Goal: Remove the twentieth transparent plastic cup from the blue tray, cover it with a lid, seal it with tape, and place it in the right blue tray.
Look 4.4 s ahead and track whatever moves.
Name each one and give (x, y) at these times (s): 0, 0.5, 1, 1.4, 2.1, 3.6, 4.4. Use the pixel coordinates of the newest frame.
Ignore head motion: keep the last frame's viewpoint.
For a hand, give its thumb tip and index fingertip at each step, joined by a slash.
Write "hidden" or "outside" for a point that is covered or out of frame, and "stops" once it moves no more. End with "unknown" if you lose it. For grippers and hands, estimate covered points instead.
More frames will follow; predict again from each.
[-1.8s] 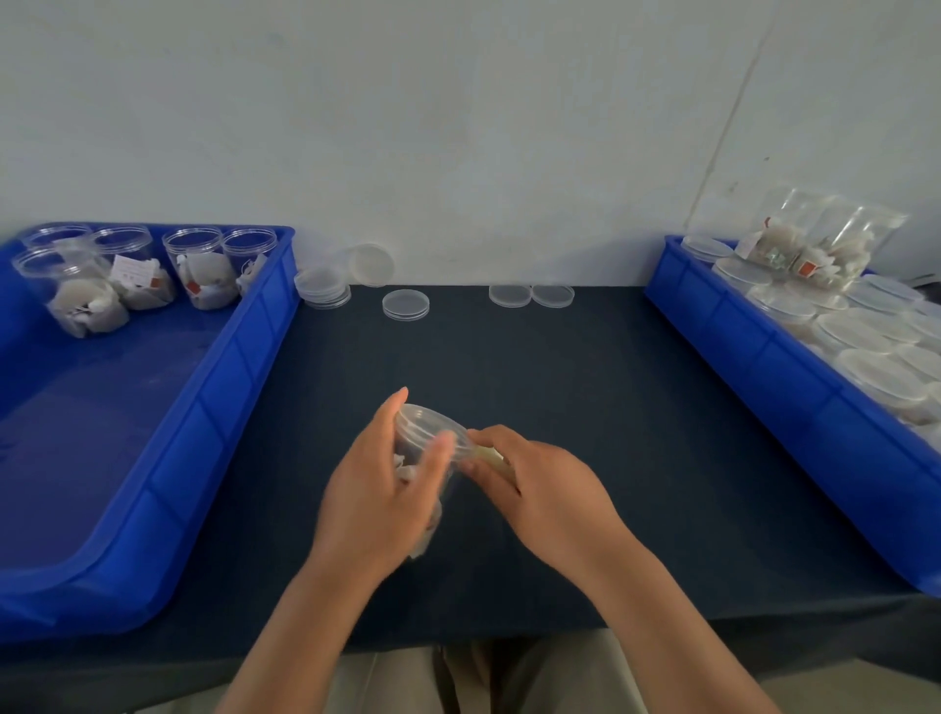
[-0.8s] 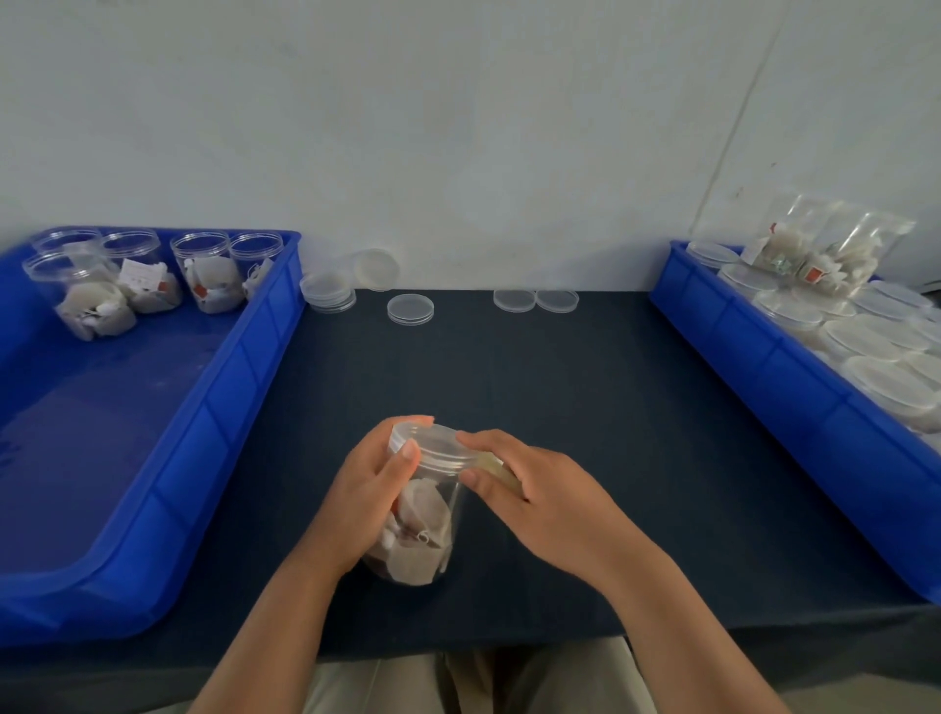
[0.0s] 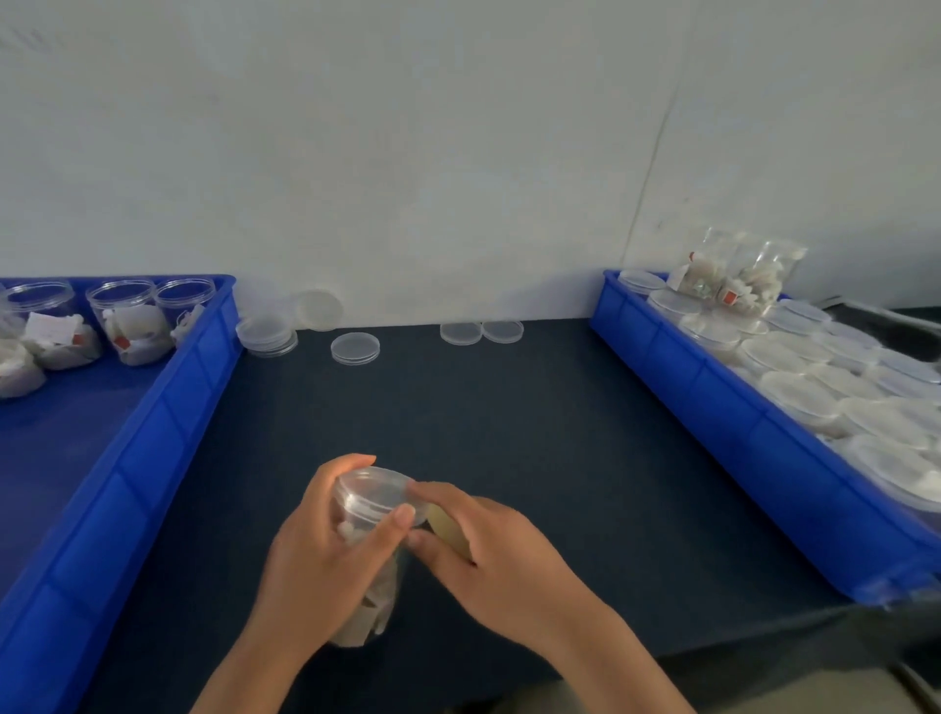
clear plastic cup of tea bags: (370, 556) (371, 565) (385, 550) (375, 546) (369, 548) (343, 535) (374, 549)
roll of yellowish clear tape: (448, 530) (454, 504) (462, 511) (450, 504) (446, 466) (556, 419) (485, 516)
left hand: (406, 505)/(375, 456) (367, 492)/(385, 466) (433, 498)/(387, 458) (402, 492)/(375, 453) (384, 502)/(377, 468) (349, 492)/(344, 443) (391, 505)/(363, 460)
right hand: (409, 534)/(412, 480) (423, 522)/(413, 469) (430, 516)/(425, 473) (432, 529)/(427, 537) (433, 491)/(429, 505) (526, 446)/(529, 463) (418, 511)/(412, 485)

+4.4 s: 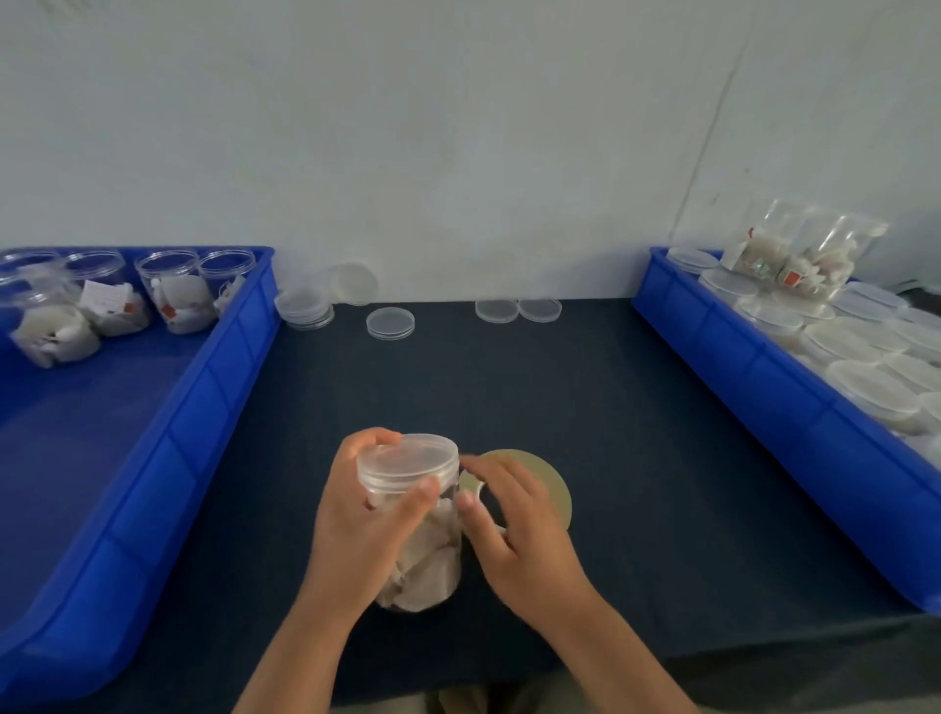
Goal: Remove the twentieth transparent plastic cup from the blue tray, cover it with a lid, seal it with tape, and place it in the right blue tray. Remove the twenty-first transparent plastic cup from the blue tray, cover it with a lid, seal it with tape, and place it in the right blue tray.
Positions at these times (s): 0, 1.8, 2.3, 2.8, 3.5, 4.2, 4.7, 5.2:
clear plastic cup of tea bags: (415, 526) (629, 312) hidden hidden (782, 257) (773, 259) stops
roll of yellowish clear tape: (519, 498) (503, 508) (503, 508) (503, 508) (503, 508) (503, 508) (500, 505) (513, 499)
left hand: (433, 483)/(403, 436) (380, 476)/(413, 496) unknown
right hand: (458, 489)/(450, 463) (616, 303)/(663, 247) unknown

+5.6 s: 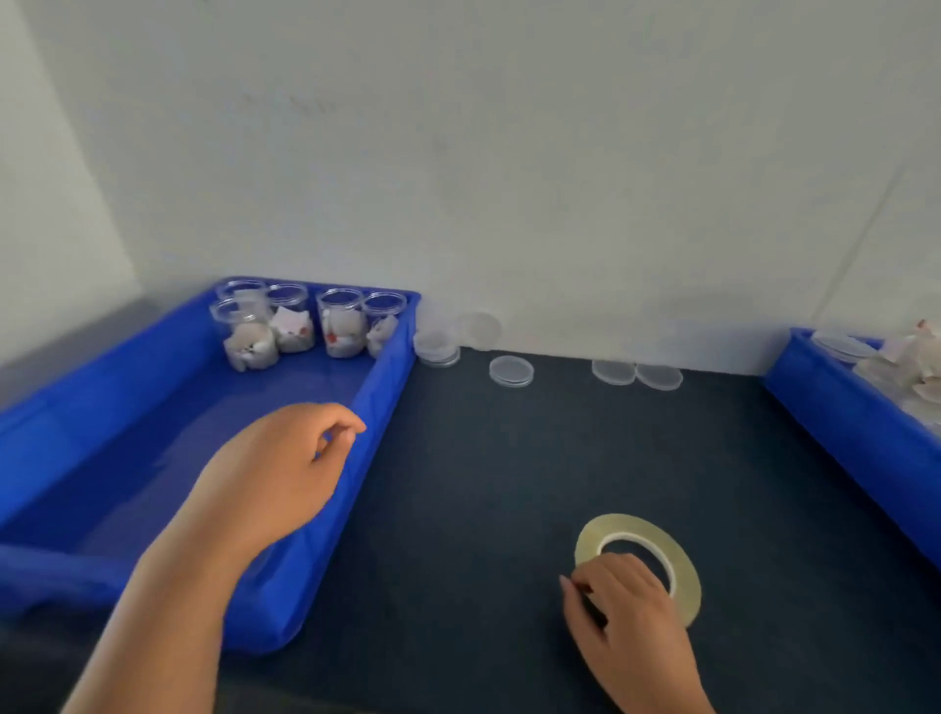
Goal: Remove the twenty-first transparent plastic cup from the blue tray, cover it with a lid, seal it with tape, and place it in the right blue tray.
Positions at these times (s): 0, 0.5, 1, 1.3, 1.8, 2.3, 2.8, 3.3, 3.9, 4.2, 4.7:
clear plastic cup of tea bags: (384, 324) (384, 324) (371, 325) (361, 293) (538, 491) (561, 518) (559, 524) (553, 542) (560, 544) (565, 550) (553, 557)
round translucent plastic lid: (512, 371) (512, 371) (512, 371) (512, 371) (512, 371) (512, 371) (515, 381) (484, 476) (566, 508) (567, 518) (567, 528)
left hand: (345, 428)/(364, 431) (371, 352)/(385, 327) (375, 336)/(379, 344) (367, 293)/(348, 298) (551, 503)/(520, 484) (532, 382)/(533, 385) (534, 394)/(527, 386) (512, 483)/(493, 424) (622, 553)/(607, 455) (622, 557)/(600, 467) (597, 582)/(617, 498)
right hand: (562, 575)/(573, 595) (567, 578)/(582, 602) (556, 539)/(571, 563) (549, 593)/(575, 594) (556, 565)/(604, 515) (540, 552)/(599, 477) (536, 558)/(591, 486) (535, 581)/(586, 492) (524, 592)/(575, 499) (527, 580)/(569, 499) (527, 587)/(567, 509)

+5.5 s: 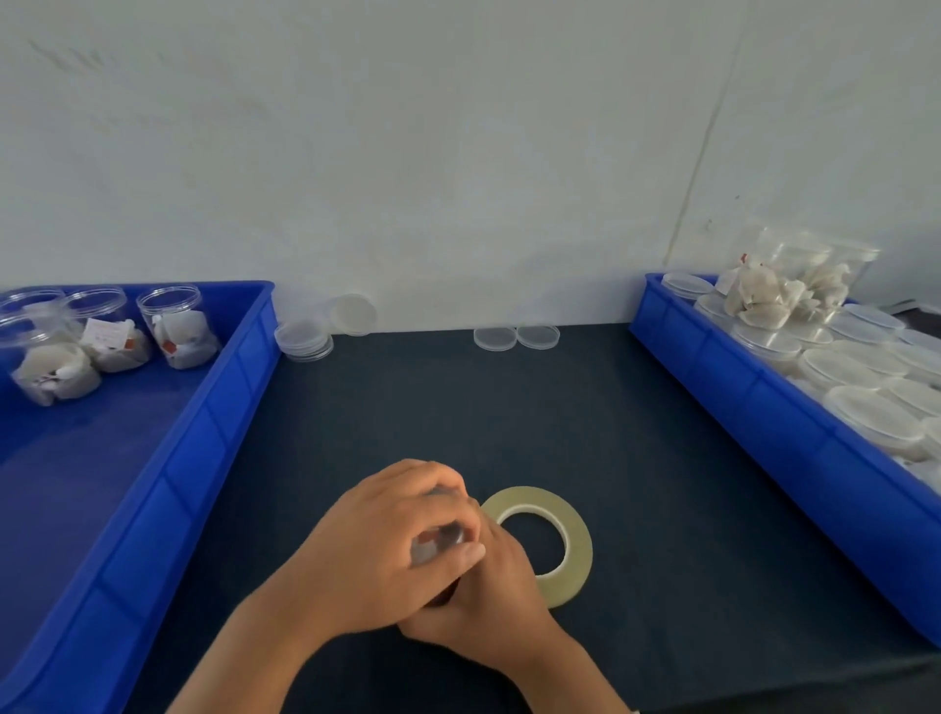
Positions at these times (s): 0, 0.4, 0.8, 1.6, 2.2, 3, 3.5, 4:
left hand: (479, 544)/(477, 532) (491, 519)/(480, 492) (438, 588)/(451, 457) (494, 533)/(465, 476) (483, 540)/(455, 489) (486, 551)/(444, 457) (491, 542)/(450, 455) (540, 543)/(525, 498)
right hand: (392, 594)/(409, 508) (389, 580)/(408, 523) (383, 598)/(426, 504) (390, 577)/(411, 514) (389, 585)/(423, 514) (385, 590)/(424, 491) (508, 574)/(533, 571) (579, 554)/(545, 573)

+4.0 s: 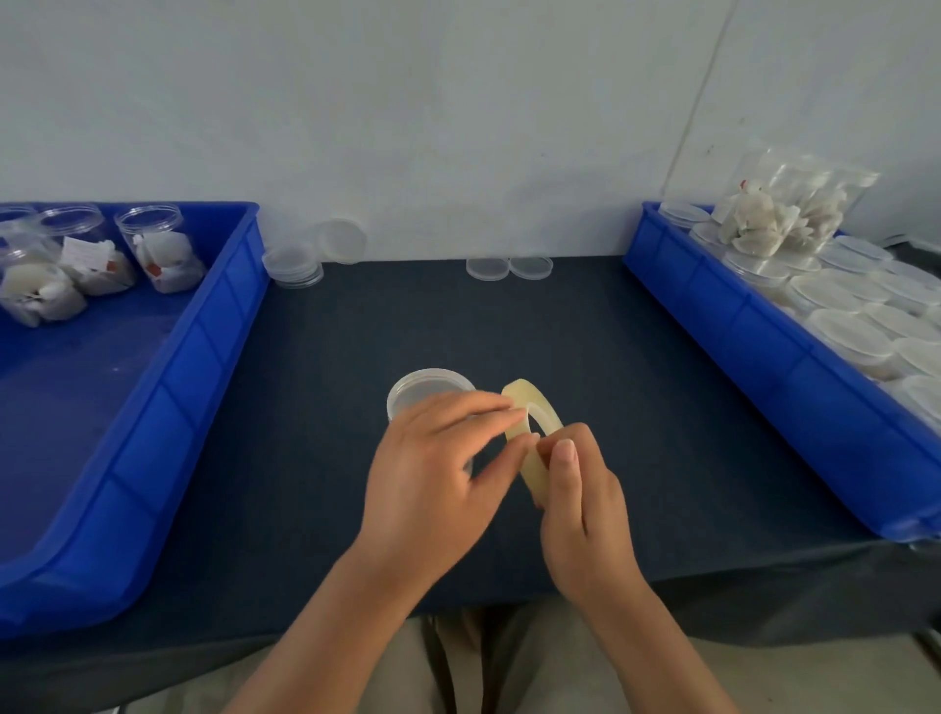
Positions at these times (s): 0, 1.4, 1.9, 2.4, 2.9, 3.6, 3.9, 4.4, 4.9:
roll of yellowish clear tape: (535, 434) (544, 448) (522, 442) (512, 456) (511, 451) (511, 445) (508, 436) (502, 422) (501, 443)
clear plastic cup of tea bags: (432, 430) (432, 430) (432, 430) (439, 445) (439, 446) (437, 447) (430, 449) (426, 468) (426, 466)
left hand: (529, 432)/(515, 397) (502, 444)/(499, 446) (440, 428)/(416, 391) (445, 394)/(415, 337) (477, 417)/(438, 360) (469, 415)/(441, 372) (448, 400)/(438, 366) (426, 401)/(441, 407) (471, 413)/(404, 360)
right hand: (564, 441)/(532, 464) (520, 461)/(513, 421) (533, 442)/(505, 430) (499, 421)/(484, 432) (486, 414)/(480, 428) (486, 415)/(480, 431) (496, 418)/(477, 414) (484, 416)/(471, 386) (479, 431)/(471, 406)

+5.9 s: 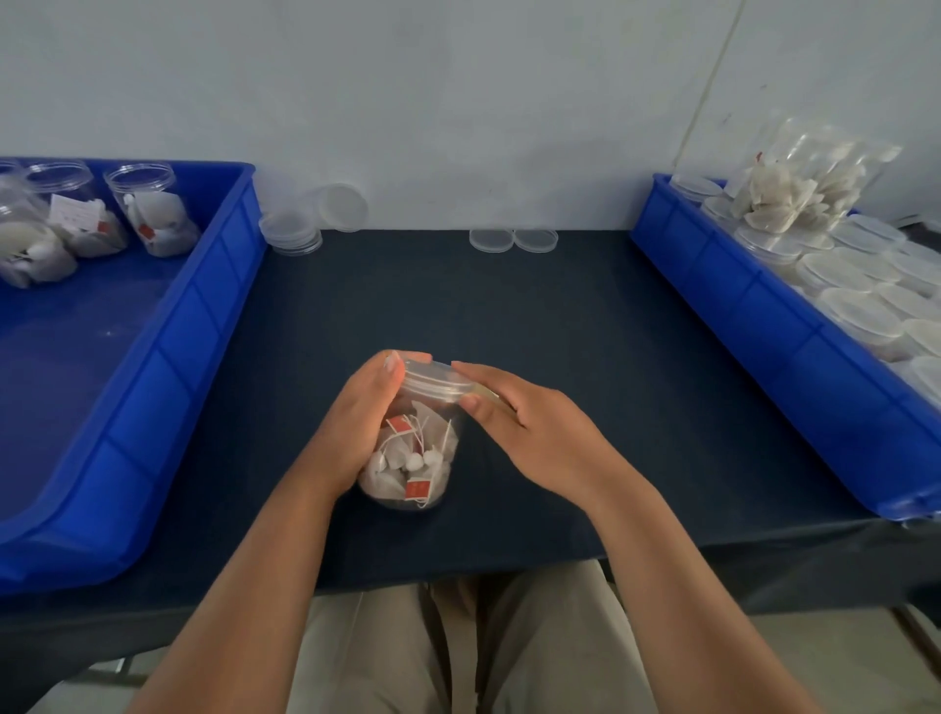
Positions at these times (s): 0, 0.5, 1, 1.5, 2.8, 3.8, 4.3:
left hand: (401, 359)/(432, 368) (462, 378)/(413, 335) (404, 353)/(425, 373) (466, 381)/(410, 329) (463, 379)/(415, 332) (481, 387)/(431, 349) (434, 351)/(427, 351)
right hand: (468, 391)/(457, 357) (466, 407)/(470, 364) (471, 394)/(465, 349) (463, 399)/(459, 366) (468, 410)/(467, 367) (467, 405)/(471, 370) (469, 404)/(461, 420)

